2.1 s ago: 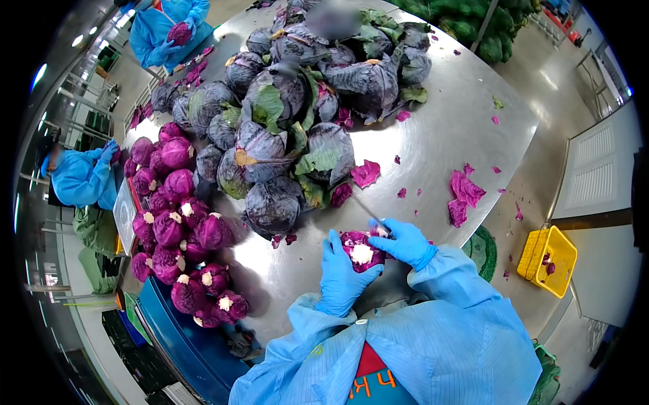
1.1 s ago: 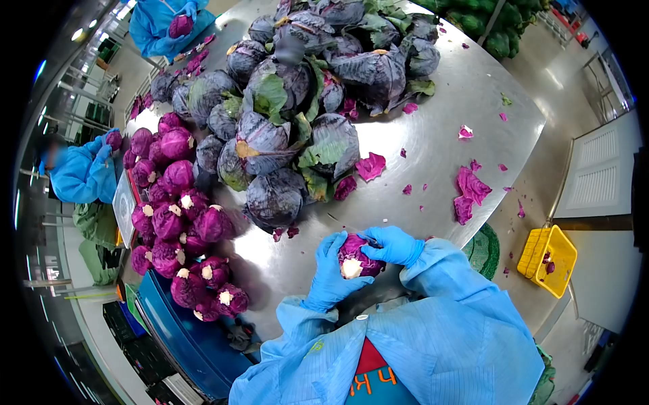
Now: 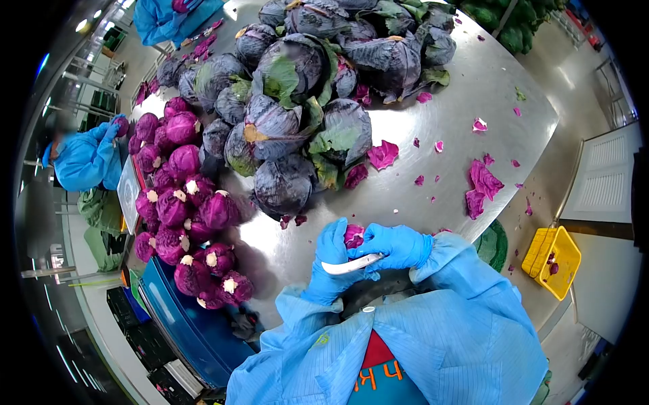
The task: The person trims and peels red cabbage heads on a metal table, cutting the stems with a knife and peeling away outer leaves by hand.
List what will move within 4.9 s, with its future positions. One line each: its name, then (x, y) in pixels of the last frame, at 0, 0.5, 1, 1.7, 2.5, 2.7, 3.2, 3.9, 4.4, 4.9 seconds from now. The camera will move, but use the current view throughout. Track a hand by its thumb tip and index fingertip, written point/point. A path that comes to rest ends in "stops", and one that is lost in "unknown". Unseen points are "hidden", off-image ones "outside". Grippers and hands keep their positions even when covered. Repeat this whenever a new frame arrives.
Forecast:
peeled red cabbage head: (354, 243) (368, 249) (353, 248) (356, 255) (323, 262) (343, 251) (359, 249) (350, 245) (356, 256) (360, 247)
curved knife with wooden handle: (355, 264) (387, 247) (420, 191) (416, 187) (423, 204) (404, 193) (371, 223) (359, 216) (363, 217) (366, 219)
left hand: (375, 271)/(346, 221) (380, 265)/(354, 222) (365, 269)/(337, 224) (367, 272)/(351, 232) (316, 271)/(309, 249) (341, 266)/(324, 237) (360, 270)/(340, 227) (340, 262)/(342, 218) (347, 275)/(356, 224) (357, 261)/(364, 222)
right hand: (370, 274)/(350, 254) (390, 260)/(395, 245) (413, 209)/(423, 185) (414, 196)/(420, 191) (426, 211)/(431, 199) (399, 216)/(405, 196) (376, 239)/(373, 227) (366, 237)/(364, 224) (406, 161)/(411, 159) (368, 244)/(374, 221)

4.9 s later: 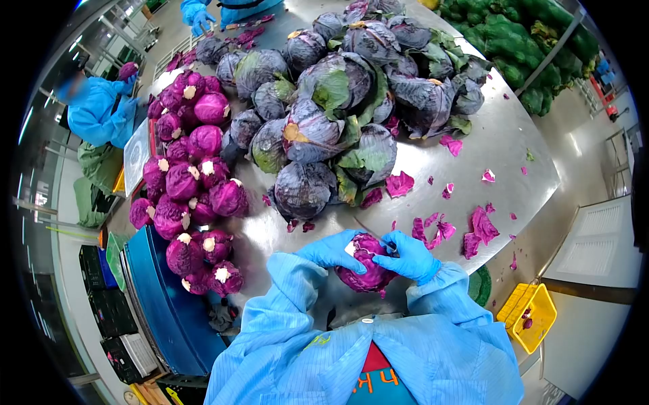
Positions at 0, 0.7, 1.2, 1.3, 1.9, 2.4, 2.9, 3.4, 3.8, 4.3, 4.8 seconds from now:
peeled red cabbage head: (366, 262) (364, 267) (354, 277) (363, 275) (349, 275) (346, 284) (365, 286) (366, 286) (361, 275) (361, 231) (373, 257)
curved knife with wooden handle: (377, 238) (409, 207) (455, 218) (411, 234) (369, 256) (431, 259) (369, 242) (390, 236) (472, 248) (411, 255) (472, 284)
left hand: (362, 274)/(373, 241) (357, 284)/(365, 237) (346, 305)/(345, 250) (358, 300)/(356, 247) (356, 299)/(341, 246) (349, 294)/(335, 260) (341, 268)/(360, 268) (343, 260)/(370, 266) (338, 263)/(366, 262) (377, 251)/(336, 219) (385, 276)/(360, 238)
right hand: (376, 261)/(383, 242) (412, 219)/(418, 220) (451, 225)/(461, 212) (411, 248)/(414, 231) (371, 280)/(372, 273) (427, 274)/(430, 271) (372, 255)/(367, 255) (383, 258)/(378, 253) (467, 264)/(462, 256) (394, 263)/(391, 253) (461, 275)/(464, 268)

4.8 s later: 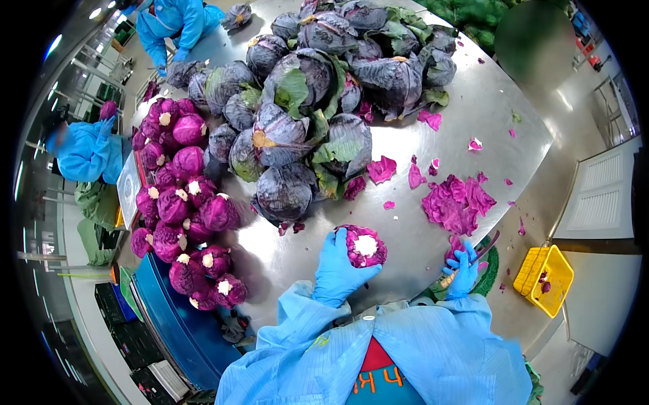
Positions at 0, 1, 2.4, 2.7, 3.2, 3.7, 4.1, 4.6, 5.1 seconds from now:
peeled red cabbage head: (362, 248) (371, 239) (364, 247) (365, 247) (370, 245) (372, 245) (372, 247) (372, 248) (351, 252)
curved knife with wooden handle: (475, 259) (376, 243) (440, 247) (373, 245) (377, 243) (377, 239) (376, 223) (368, 214) (372, 221)
left hand: (377, 266)/(346, 231) (387, 255)/(355, 224) (380, 266)/(347, 228) (381, 263)/(346, 231) (388, 261)/(352, 231) (390, 258)/(355, 228) (389, 261)/(354, 231) (395, 261)/(355, 236) (393, 249)/(377, 230)
right hand: (461, 252)/(463, 244) (387, 253)/(402, 256) (432, 227)/(425, 237) (386, 259)/(394, 262) (385, 251)/(395, 258) (385, 250)/(391, 248) (383, 243)/(382, 224) (381, 241)/(387, 234) (379, 244)/(386, 240)

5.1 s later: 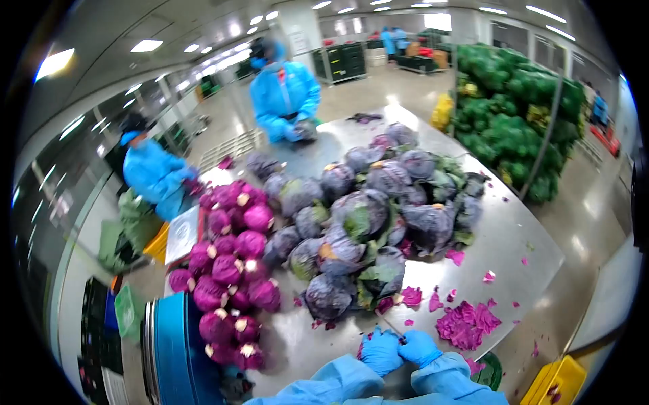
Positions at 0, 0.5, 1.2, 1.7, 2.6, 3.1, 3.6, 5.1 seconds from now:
peeled red cabbage head: (371, 349) (392, 350) (374, 355) (372, 353) (384, 347) (382, 349) (371, 348) (375, 353)
curved knife with wooden handle: (393, 329) (402, 345) (402, 319) (401, 296) (389, 336) (379, 335) (456, 322) (396, 341)
left hand: (406, 351)/(396, 336) (404, 358)/(392, 340) (387, 353)/(365, 338) (382, 351)/(362, 339) (395, 357)/(380, 330) (394, 360)/(384, 336) (381, 364)/(360, 329) (386, 364)/(363, 330)
right hand: (395, 346)/(402, 345) (401, 341)/(406, 338) (449, 229)/(454, 230) (395, 304)/(397, 306) (384, 344)/(382, 339) (384, 350)/(385, 343) (451, 330)/(461, 313) (385, 352)/(388, 347)

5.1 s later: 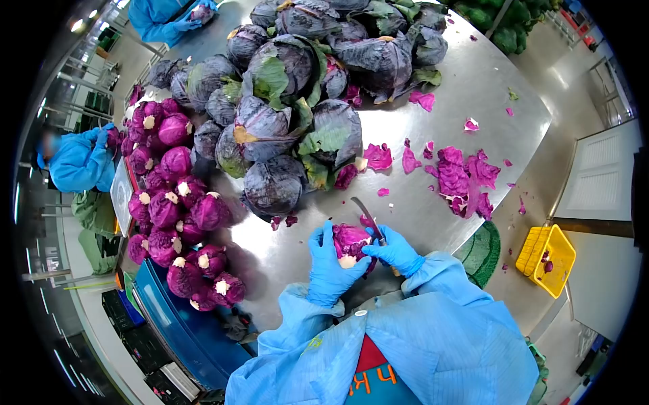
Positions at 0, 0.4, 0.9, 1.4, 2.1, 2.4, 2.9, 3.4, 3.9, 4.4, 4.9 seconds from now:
peeled red cabbage head: (351, 249) (359, 245) (354, 247) (344, 250) (330, 255) (333, 257) (337, 262) (337, 257) (339, 259) stops
curved knife with wooden handle: (373, 226) (370, 218) (381, 226) (370, 206) (337, 220) (336, 226) (333, 231) (341, 207) (353, 215) (365, 223) (369, 219)
left hand: (368, 262)/(327, 224) (373, 262)/(350, 219) (369, 268)/(348, 228) (357, 270)/(333, 229) (327, 251)/(309, 232) (335, 251)/(316, 240) (343, 253)/(333, 236) (343, 251)/(326, 227) (349, 264)/(330, 234) stops
right hand: (363, 246)/(366, 234) (365, 229)/(360, 228) (382, 227)/(383, 224) (365, 230)/(361, 217) (344, 242)/(339, 228) (338, 244)/(333, 224) (341, 243)/(331, 230) (350, 213)/(351, 206) (363, 207)/(373, 208) (357, 244)/(360, 239) (370, 225)/(374, 219)

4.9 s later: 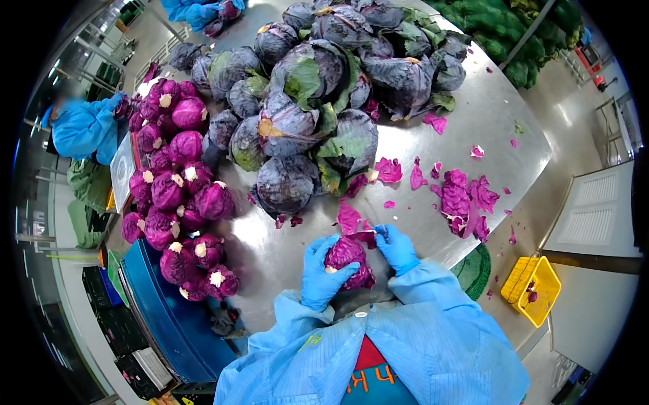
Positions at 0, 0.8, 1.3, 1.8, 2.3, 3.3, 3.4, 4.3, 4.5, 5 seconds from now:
peeled red cabbage head: (347, 263) (343, 276) (338, 266) (338, 267) (335, 258) (341, 247) (360, 249) (385, 244) stops
curved knife with wooden handle: (373, 229) (393, 180) (388, 216) (384, 246) (379, 271) hidden hidden (387, 239) (384, 232) (397, 214)
pile of loose purple cabbage leaves: (467, 202) (467, 202) (467, 202) (462, 222) (469, 222) hidden hidden hidden hidden hidden
left hand: (357, 269)/(336, 240) (349, 299)/(340, 250) (345, 271)/(324, 242) (342, 270)/(319, 246) (333, 246)/(322, 241) (357, 266)/(325, 226) (374, 270)/(339, 228) (397, 263)/(364, 220) stops
right hand: (374, 235)/(378, 229) (382, 185)/(381, 177) (492, 215)/(496, 202) (458, 208)/(455, 196) (371, 277)/(381, 267) (474, 269)/(485, 252) (454, 258)/(462, 251) (399, 248)/(403, 253) (395, 239)/(401, 252) (398, 235)/(403, 231)

